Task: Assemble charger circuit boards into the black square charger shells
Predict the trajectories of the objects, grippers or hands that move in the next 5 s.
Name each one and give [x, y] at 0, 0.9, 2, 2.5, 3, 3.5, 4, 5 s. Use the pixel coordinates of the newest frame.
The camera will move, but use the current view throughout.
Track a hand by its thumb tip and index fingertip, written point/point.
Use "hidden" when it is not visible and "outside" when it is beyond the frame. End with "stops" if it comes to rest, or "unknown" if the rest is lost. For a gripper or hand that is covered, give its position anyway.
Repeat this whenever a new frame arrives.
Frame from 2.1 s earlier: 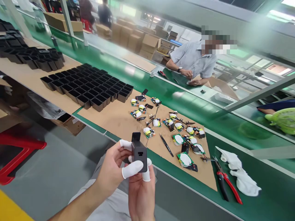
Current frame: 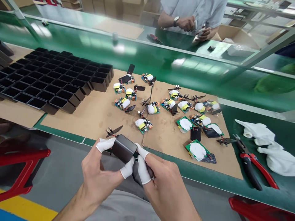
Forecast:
black charger shell with board and plug cap: [124, 149] [125, 150] [116, 137] [115, 127] [118, 128] [111, 132] [111, 132] [116, 129]
black tweezers: [148, 169] [150, 175] [167, 133] [171, 137] stops
left hand: [127, 154]/[116, 144] [127, 155]/[117, 145] [122, 142]/[110, 131] [113, 138]/[104, 127] [119, 134]/[114, 122] [120, 139]/[113, 124] [113, 134]/[110, 127] [115, 133]/[112, 128]
right hand: [146, 164]/[148, 182] [148, 165]/[139, 170] [163, 139]/[164, 134] [118, 136]/[116, 124] [126, 126]/[125, 111] [115, 131]/[116, 123] [118, 139]/[113, 138] [118, 135]/[110, 132]

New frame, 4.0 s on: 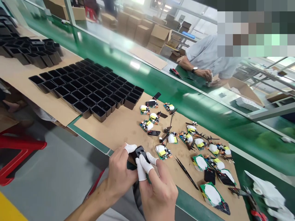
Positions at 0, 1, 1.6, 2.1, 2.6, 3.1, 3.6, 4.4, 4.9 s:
black charger shell with board and plug cap: [138, 155] [144, 154] [142, 155] [141, 153] [141, 156] [141, 154] [147, 154] [163, 163] [159, 162]
left hand: [137, 157]/[137, 151] [138, 156]/[139, 151] [138, 156]/[139, 155] [139, 154]/[140, 152] [136, 156]/[139, 156] [137, 156]/[140, 157] [140, 157]/[143, 156] [150, 172]/[143, 151] [150, 165]/[150, 153]
right hand: [146, 165]/[141, 163] [147, 162]/[142, 157] [148, 163]/[143, 156] [146, 161]/[144, 154] [147, 166]/[141, 156] [148, 166]/[140, 161] [151, 169]/[146, 157] [173, 162]/[163, 154] [167, 161]/[156, 153]

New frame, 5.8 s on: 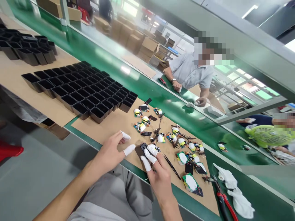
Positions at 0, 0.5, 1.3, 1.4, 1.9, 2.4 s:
black charger shell with board and plug cap: [142, 151] [145, 150] [143, 154] [143, 154] [145, 152] [150, 152]
right hand: [146, 158]/[142, 152] [154, 155]/[150, 148] [148, 154]/[145, 151] [146, 156]/[143, 153] [145, 159]/[144, 149] [155, 156]/[158, 146]

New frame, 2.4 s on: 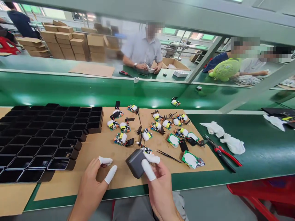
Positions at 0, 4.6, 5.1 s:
black charger shell with board and plug cap: [136, 163] [72, 95] [72, 95]
right hand: [143, 163]/[141, 151] [126, 139]/[126, 137] [121, 135]/[127, 137]

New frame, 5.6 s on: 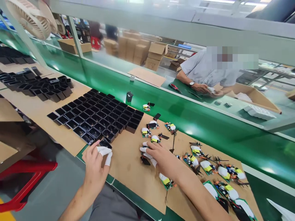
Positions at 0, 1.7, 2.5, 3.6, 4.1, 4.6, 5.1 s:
black square charger shell: [106, 146] [209, 200] hidden [190, 190] [188, 189] [188, 188] [188, 187]
green circuit board with black plug cap: [147, 157] hidden hidden [210, 198] [208, 198] [208, 194] [202, 191]
left hand: [106, 153]/[110, 151] [200, 211]/[215, 187] unknown

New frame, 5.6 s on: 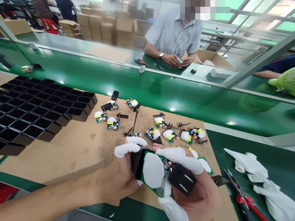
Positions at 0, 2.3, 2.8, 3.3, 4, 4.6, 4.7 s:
black square charger shell: [138, 163] hidden hidden outside [45, 211] outside outside
green circuit board with black plug cap: [154, 172] hidden hidden [18, 211] hidden hidden hidden

